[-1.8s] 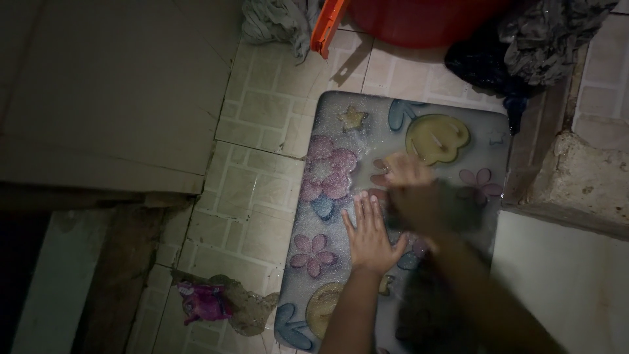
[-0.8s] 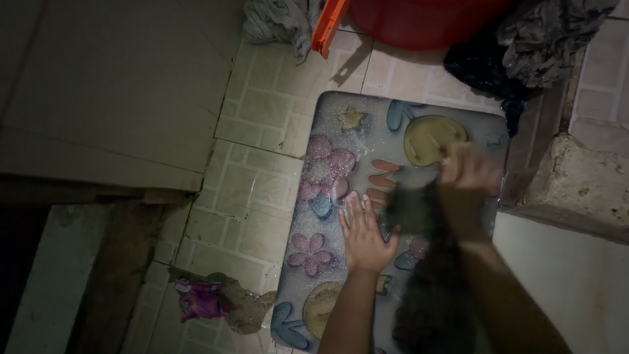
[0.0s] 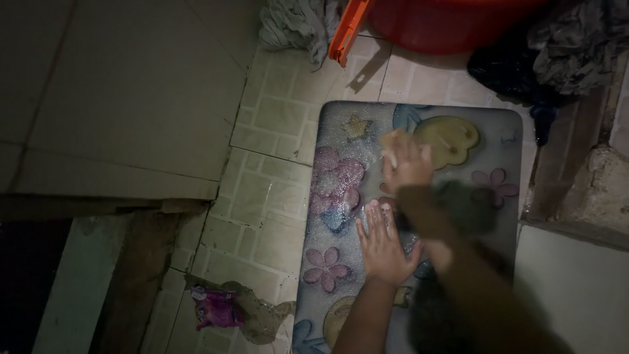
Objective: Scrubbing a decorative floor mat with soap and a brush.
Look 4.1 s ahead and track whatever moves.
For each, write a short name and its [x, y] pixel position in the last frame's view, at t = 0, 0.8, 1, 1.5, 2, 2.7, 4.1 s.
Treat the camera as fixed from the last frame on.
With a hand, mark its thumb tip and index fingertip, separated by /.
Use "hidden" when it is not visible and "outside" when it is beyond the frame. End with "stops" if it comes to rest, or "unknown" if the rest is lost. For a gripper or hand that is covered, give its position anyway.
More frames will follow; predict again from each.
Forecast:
wooden scrub brush: [403, 148] [398, 172] [400, 169] [400, 197] [396, 177] [398, 170] [388, 198]
left hand: [419, 241]/[382, 204] [358, 217]/[326, 197] [360, 218]/[330, 195] [376, 218]/[347, 196] [392, 227]/[360, 203] [380, 225]/[359, 203] [368, 226]/[352, 204]
right hand: [387, 153]/[395, 134] [383, 180]/[389, 156] [385, 178]/[391, 153] [382, 208]/[378, 185] [372, 185]/[379, 175] [376, 178]/[381, 167] [360, 201]/[371, 196]

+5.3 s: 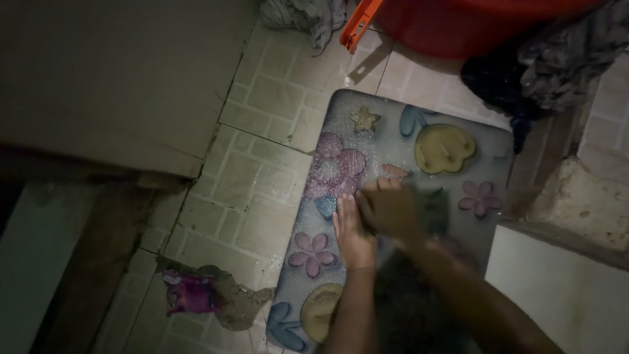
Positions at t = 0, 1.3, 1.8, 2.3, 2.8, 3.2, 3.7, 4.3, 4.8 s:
wooden scrub brush: [385, 199] [389, 151] [387, 205] [391, 117] [394, 144] [389, 208] [386, 149] [384, 115] [419, 195]
left hand: [368, 221]/[350, 195] [365, 222]/[355, 198] [365, 216]/[357, 196] [367, 218]/[360, 201] [368, 221]/[360, 199] [372, 218]/[362, 197] [367, 222]/[358, 197] [367, 220]/[366, 218] [388, 196]/[370, 172]
right hand: [359, 196]/[368, 195] [366, 147]/[375, 147] [369, 205]/[377, 199] [369, 111]/[380, 111] [371, 139]/[383, 134] [365, 204]/[371, 201] [362, 144]/[373, 145] [361, 107]/[372, 105] [400, 198]/[408, 193]

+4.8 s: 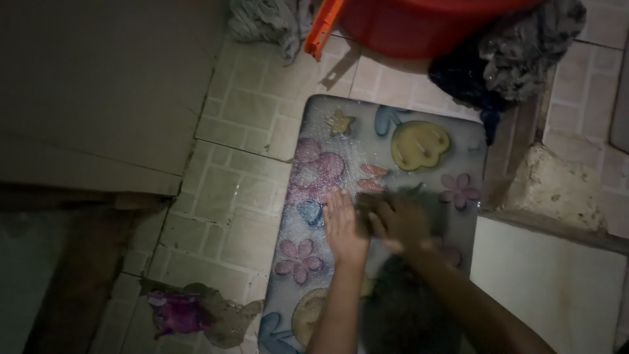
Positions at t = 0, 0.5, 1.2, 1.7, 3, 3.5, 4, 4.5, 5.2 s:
gray floral floor mat: [378, 229] [378, 229] [378, 229] [378, 229] [358, 227] [332, 225] [329, 229] [331, 230] [330, 235]
wooden scrub brush: [389, 209] [437, 164] [428, 236] [451, 281] [432, 216] [386, 182] [377, 177] [425, 213] [414, 208]
left hand: [362, 211]/[342, 189] [402, 183]/[393, 155] [394, 228]/[396, 200] [369, 267]/[350, 234] [299, 255]/[284, 238] [290, 279]/[268, 266] [292, 286]/[269, 275] [314, 298]/[292, 285] outside/[372, 324]
right hand: [371, 215]/[379, 208] [419, 154]/[427, 156] [398, 232]/[427, 207] [429, 268]/[464, 259] [419, 204]/[443, 197] [363, 178]/[390, 156] [355, 177]/[382, 149] [410, 206]/[427, 198] [400, 203]/[414, 194]

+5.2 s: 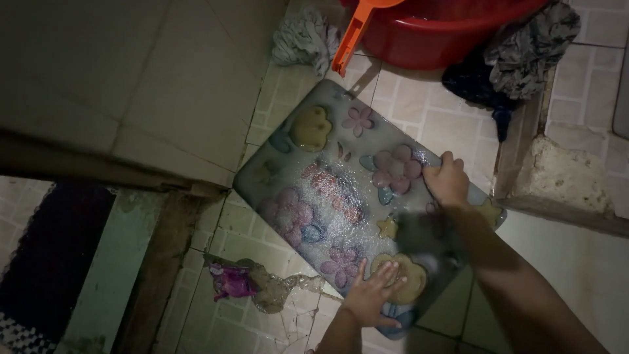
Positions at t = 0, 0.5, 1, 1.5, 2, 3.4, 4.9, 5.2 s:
gray floral floor mat: [364, 202] [353, 186] [370, 169] [367, 166] [367, 166] [365, 186] [357, 214] [357, 214]
wooden scrub brush: [442, 173] [421, 142] [432, 114] [422, 169] [435, 170] [441, 187] [387, 210] [376, 201]
left hand: [398, 327]/[404, 277] [407, 292]/[404, 250] [441, 270]/[432, 225] [453, 269]/[446, 236] [414, 276]/[430, 251] [423, 260]/[428, 245] [369, 217]/[358, 184] [369, 211]/[361, 179]
right hand: [426, 169]/[441, 161] [405, 142]/[418, 129] [417, 128]/[429, 106] [413, 186]/[408, 164] [423, 185]/[422, 162] [436, 200]/[439, 179] [398, 212]/[392, 189] [399, 206]/[381, 184]

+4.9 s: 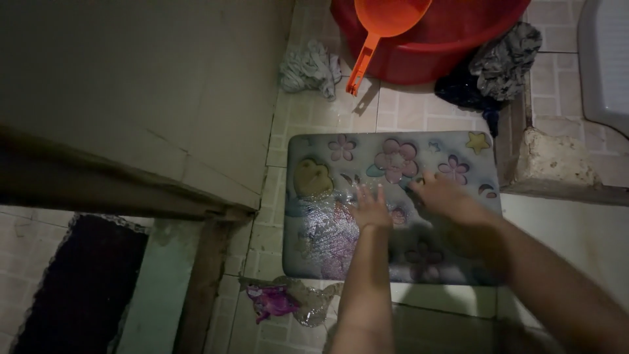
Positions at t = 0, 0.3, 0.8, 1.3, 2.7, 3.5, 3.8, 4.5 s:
wooden scrub brush: [430, 188] [425, 178] [420, 173] [409, 170] [435, 164] stops
pink-purple soap packet: [272, 302] [272, 302] [272, 302] [272, 302] [272, 302] [272, 302] [292, 279] [296, 276]
left hand: [394, 212]/[379, 183] [393, 207]/[382, 179] [395, 202]/[376, 172] [394, 200]/[375, 171] [358, 225]/[349, 202] [316, 270]/[297, 251] [313, 285]/[288, 276] [317, 299]/[284, 296]
right hand: [421, 203]/[411, 184] [425, 194]/[405, 179] [413, 185]/[397, 170] [397, 185]/[384, 168] [381, 203]/[365, 188] [335, 253]/[316, 244] [322, 268]/[301, 259] [316, 275]/[294, 263]

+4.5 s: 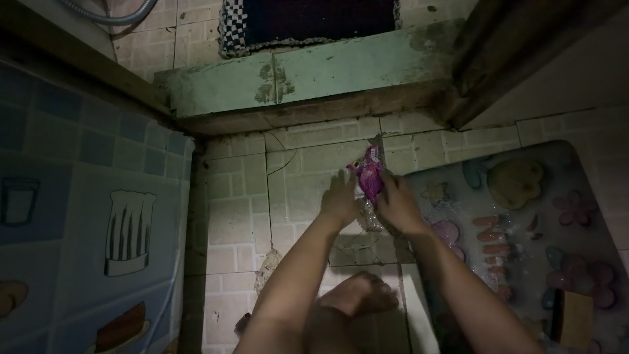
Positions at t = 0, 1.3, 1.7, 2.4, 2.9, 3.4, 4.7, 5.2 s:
pink-purple soap packet: [369, 177] [400, 181] [449, 189] [528, 232] [535, 251] [544, 252] stops
left hand: [358, 202]/[352, 170] [402, 183]/[403, 182] [449, 198]/[444, 199] [526, 247]/[512, 233] [511, 252]/[509, 249] [543, 244]/[535, 244] [533, 247]/[533, 248] [552, 243]/[540, 247]
right hand: [379, 196]/[384, 171] [392, 189]/[398, 172] [439, 195]/[444, 189] [518, 241]/[508, 238] [508, 255]/[523, 255] [547, 253]/[544, 247] [544, 255]/[540, 252] [543, 256]/[540, 249]

